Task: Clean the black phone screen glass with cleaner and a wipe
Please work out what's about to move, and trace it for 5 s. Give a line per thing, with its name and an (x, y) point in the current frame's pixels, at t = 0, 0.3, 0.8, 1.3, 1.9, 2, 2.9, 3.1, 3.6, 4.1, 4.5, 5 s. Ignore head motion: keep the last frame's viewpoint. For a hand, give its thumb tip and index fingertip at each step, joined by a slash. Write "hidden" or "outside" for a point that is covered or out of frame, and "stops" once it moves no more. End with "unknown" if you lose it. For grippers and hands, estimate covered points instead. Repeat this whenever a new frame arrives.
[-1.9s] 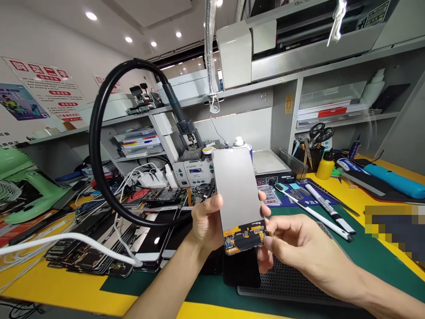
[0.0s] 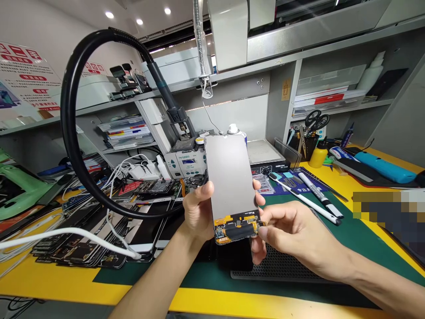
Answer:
phone screen panel with black glass and silver back: (232, 187) (231, 186) (231, 187) (232, 186) (229, 185) stops
left hand: (209, 183)/(255, 184) (209, 182)/(256, 184) (209, 183)/(256, 185) (212, 185)/(256, 184) (212, 185)/(253, 178) (214, 187)/(253, 177) (213, 187)/(250, 174) (214, 188)/(250, 174) (222, 196)/(250, 173) (214, 186)/(248, 172) (218, 190)/(249, 173) (222, 191)/(251, 176)
right hand: (253, 229)/(266, 245) (254, 232)/(267, 250) (253, 229)/(265, 246) (252, 231)/(262, 248) (255, 217)/(264, 236) (255, 216)/(262, 235) (257, 214)/(262, 230) (259, 213)/(264, 231) (258, 213)/(264, 228) (257, 214)/(263, 231) (258, 214)/(264, 230) (258, 211)/(259, 229)

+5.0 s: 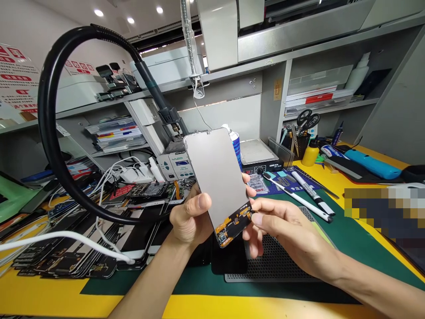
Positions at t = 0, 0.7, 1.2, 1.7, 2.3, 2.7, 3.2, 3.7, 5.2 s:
phone screen panel with black glass and silver back: (218, 184) (224, 187) (227, 188) (229, 189) stops
left hand: (210, 195)/(241, 177) (209, 187)/(247, 182) (210, 186)/(249, 184) (213, 184)/(248, 185) (212, 185)/(247, 184) (208, 183)/(248, 186) (209, 183)/(247, 184) (209, 182)/(248, 183) (213, 187)/(250, 185)
right hand: (249, 214)/(251, 231) (244, 220)/(253, 228) (248, 229)/(258, 229) (247, 228)/(257, 230) (246, 219)/(257, 232) (249, 226)/(258, 234) (245, 227)/(256, 229) (246, 214)/(257, 231) (246, 221)/(251, 228)

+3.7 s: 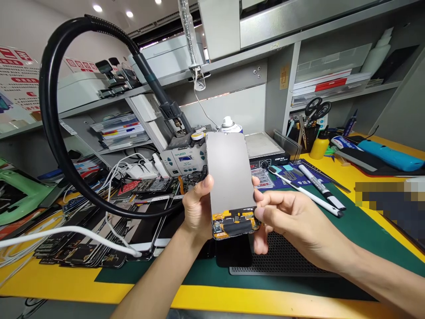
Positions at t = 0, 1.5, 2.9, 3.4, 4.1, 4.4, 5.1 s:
left hand: (210, 176)/(252, 177) (215, 181)/(254, 179) (216, 182)/(254, 180) (216, 181)/(250, 177) stops
right hand: (250, 209)/(262, 226) (250, 216)/(255, 222) (246, 216)/(257, 221) (247, 214)/(258, 222) (249, 208)/(255, 222) (248, 211)/(252, 221) (248, 216)/(252, 218)

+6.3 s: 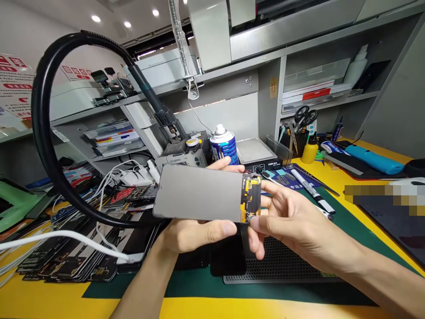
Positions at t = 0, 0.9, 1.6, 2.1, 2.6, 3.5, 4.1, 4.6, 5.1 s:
phone screen panel with black glass and silver back: (207, 195) (208, 200) (211, 202) (211, 201) (218, 193) (221, 208) stops
left hand: (234, 229)/(227, 161) (239, 223)/(239, 176) (241, 243)/(237, 173) (239, 249)/(236, 170) (230, 222)/(221, 165) (234, 241)/(213, 178) (240, 246)/(214, 180) (241, 248)/(215, 180) (238, 235)/(219, 180)
right hand: (250, 221)/(234, 192) (249, 232)/(230, 193) (245, 212)/(240, 220) (246, 211)/(260, 232) (258, 206)/(262, 203) (258, 246)/(239, 234) (258, 248)/(234, 240) (260, 243)/(235, 237) (266, 245)/(243, 235)

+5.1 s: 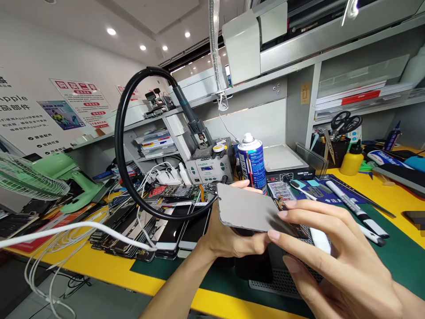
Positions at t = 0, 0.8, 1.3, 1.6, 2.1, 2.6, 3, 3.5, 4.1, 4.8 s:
phone screen panel with black glass and silver back: (251, 209) (255, 198) (262, 201) (258, 200) (260, 202) (258, 202) (260, 203) (261, 203) (261, 203) (264, 208)
left hand: (268, 238)/(249, 185) (274, 219)/(247, 182) (283, 217)/(242, 184) (275, 215)/(240, 182) (276, 218)/(241, 180) (276, 221)/(244, 184) (276, 222)/(245, 184) (278, 225)/(259, 192) (278, 226)/(261, 192) (281, 227)/(269, 197)
right hand: (298, 253)/(275, 237) (281, 221)/(276, 217) (284, 203)/(279, 201) (281, 205)/(272, 195) (281, 201)/(283, 215) (284, 205)/(283, 213) (282, 204)/(286, 215) (282, 203)/(286, 217) (282, 204)/(286, 217) (284, 207)/(290, 218)

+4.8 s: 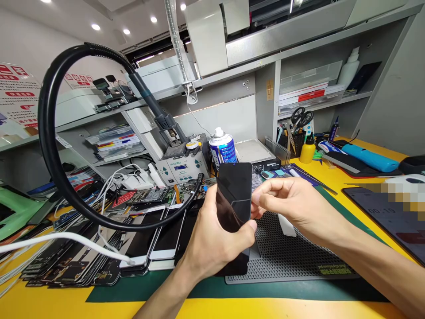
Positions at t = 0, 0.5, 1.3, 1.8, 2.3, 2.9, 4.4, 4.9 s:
left hand: (251, 220)/(239, 192) (254, 223)/(246, 197) (256, 223)/(246, 199) (255, 228)/(244, 189) (251, 223)/(228, 184) (248, 222)/(228, 184) (251, 225)/(238, 187) (251, 224)/(241, 190)
right hand: (252, 200)/(257, 210) (256, 202)/(262, 211) (256, 198)/(256, 206) (268, 193)/(276, 202) (259, 182)/(263, 198) (255, 190)/(260, 201) (256, 190)/(262, 200) (254, 187)/(255, 199)

